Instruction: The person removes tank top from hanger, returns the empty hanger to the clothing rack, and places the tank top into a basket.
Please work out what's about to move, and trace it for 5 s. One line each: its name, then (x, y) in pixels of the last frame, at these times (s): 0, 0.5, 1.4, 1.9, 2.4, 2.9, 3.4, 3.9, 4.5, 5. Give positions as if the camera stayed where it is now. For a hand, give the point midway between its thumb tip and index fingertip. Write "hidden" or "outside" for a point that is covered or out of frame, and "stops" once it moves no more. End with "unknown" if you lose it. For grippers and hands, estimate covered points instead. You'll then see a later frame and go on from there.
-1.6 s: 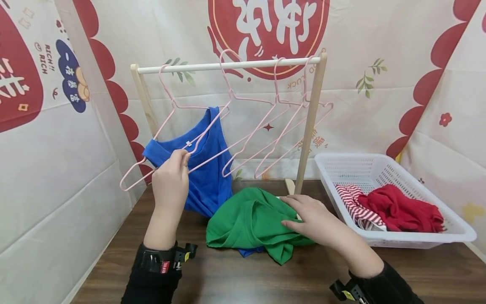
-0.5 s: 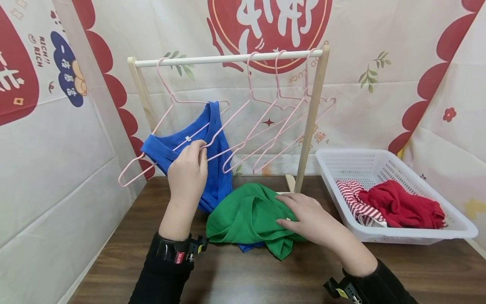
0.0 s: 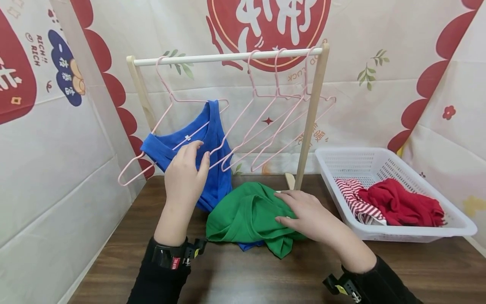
green tank top: (253, 216) (253, 216) (253, 216) (253, 216) (253, 215) (252, 215) (254, 215) (258, 213) (268, 208) (273, 203)
left hand: (213, 148) (223, 154) (246, 191) (248, 200) (247, 200) (245, 200) stops
right hand: (283, 206) (283, 205) (271, 213) (265, 228) (265, 210) (262, 203) (269, 212) (281, 200) (287, 181) (297, 173)

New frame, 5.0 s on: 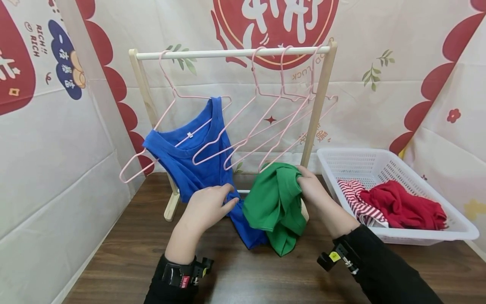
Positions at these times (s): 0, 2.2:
green tank top: (276, 203) (372, 154)
left hand: (243, 197) (255, 199)
right hand: (300, 173) (424, 129)

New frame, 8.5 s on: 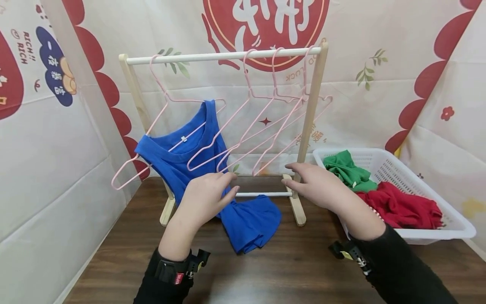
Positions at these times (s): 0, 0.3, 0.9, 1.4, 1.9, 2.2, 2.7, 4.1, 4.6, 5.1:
pink wire hanger: (172, 127) (172, 127) (172, 127) (172, 127) (172, 127) (172, 127) (172, 128) (179, 126) (179, 120) (181, 121)
left hand: (246, 184) (243, 182) (218, 173) (181, 165) (159, 160) (149, 157) (145, 157) (152, 158) (152, 157) (145, 158)
right hand: (291, 174) (284, 180) (279, 183) (279, 185) (278, 187) (278, 189) (277, 190) (277, 196) (277, 196) (281, 191)

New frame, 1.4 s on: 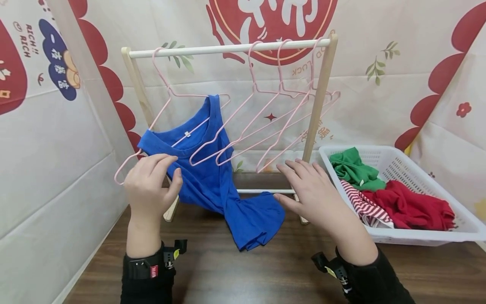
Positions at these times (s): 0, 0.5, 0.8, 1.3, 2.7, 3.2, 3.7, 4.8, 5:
blue tank top: (207, 175) (207, 175) (207, 175) (207, 175) (209, 174) (209, 170) (209, 171) (217, 185) (218, 186)
pink wire hanger: (175, 122) (175, 122) (175, 122) (175, 123) (182, 121) (182, 115) (184, 116) (202, 138) (204, 141)
left hand: (184, 161) (162, 155) (152, 153) (148, 152) (155, 153) (155, 152) (148, 153) (161, 162) (164, 164)
right hand: (284, 182) (283, 184) (282, 186) (281, 187) (281, 194) (281, 194) (285, 189) (290, 181) (290, 181)

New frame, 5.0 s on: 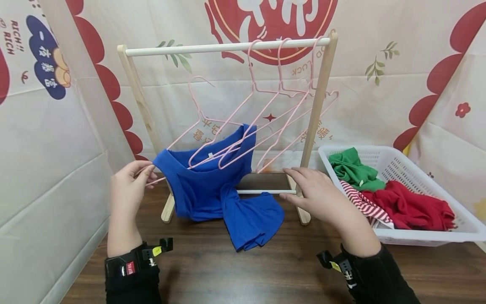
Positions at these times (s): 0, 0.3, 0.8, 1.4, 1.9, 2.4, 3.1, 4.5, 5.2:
blue tank top: (217, 187) (220, 191) (225, 196) (231, 205) (234, 209) (236, 211) (245, 215) (250, 224) (250, 222)
pink wire hanger: (202, 141) (206, 147) (215, 159) (227, 173) (234, 182) (237, 184) (252, 192) (266, 217) (267, 212)
left hand: (161, 165) (165, 169) (172, 176) (180, 181) (185, 184) (196, 182) (212, 194) (220, 216) (218, 211)
right hand: (290, 182) (289, 181) (285, 179) (286, 174) (285, 181) (287, 184) (304, 193) (318, 227) (319, 220)

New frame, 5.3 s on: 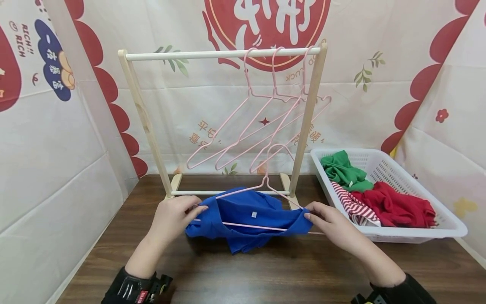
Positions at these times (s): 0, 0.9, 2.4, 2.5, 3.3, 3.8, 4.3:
blue tank top: (245, 221) (241, 220) (242, 218) (242, 217) (243, 212) (243, 212) (244, 217)
pink wire hanger: (261, 209) (259, 196) (282, 195) (284, 194) (286, 190) (287, 189) (283, 192)
left hand: (212, 209) (206, 201) (207, 192) (204, 189) (190, 183) (188, 189) (203, 195)
right hand: (310, 215) (296, 190) (295, 180) (297, 179) (306, 176) (309, 175) (299, 177)

